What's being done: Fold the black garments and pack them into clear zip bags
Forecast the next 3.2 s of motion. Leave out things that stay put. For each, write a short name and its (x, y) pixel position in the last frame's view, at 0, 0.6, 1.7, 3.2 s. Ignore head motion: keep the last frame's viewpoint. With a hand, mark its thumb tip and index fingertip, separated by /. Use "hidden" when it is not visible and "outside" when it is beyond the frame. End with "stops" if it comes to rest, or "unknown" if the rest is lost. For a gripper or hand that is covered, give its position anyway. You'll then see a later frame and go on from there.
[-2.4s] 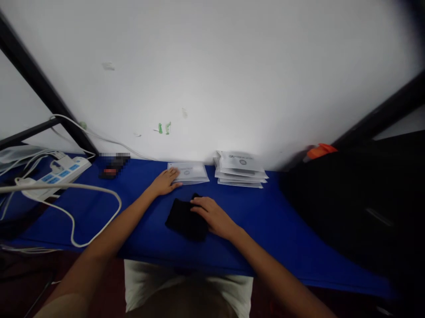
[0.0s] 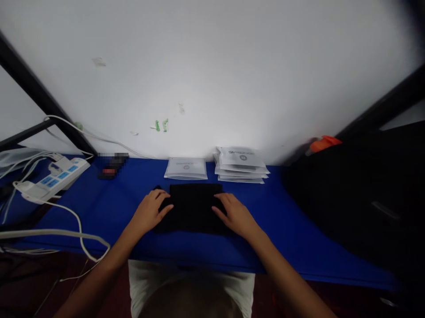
black garment: (191, 209) (190, 206) (184, 228) (184, 228)
frosted zip bag with dark contents: (242, 157) (242, 157) (197, 197) (199, 205)
left hand: (171, 203)/(171, 196) (166, 222)/(166, 220) (182, 213)/(184, 205) (185, 208)/(188, 209)
right hand: (215, 205)/(214, 196) (224, 222)/(225, 222) (200, 201)/(193, 195) (210, 229)/(195, 223)

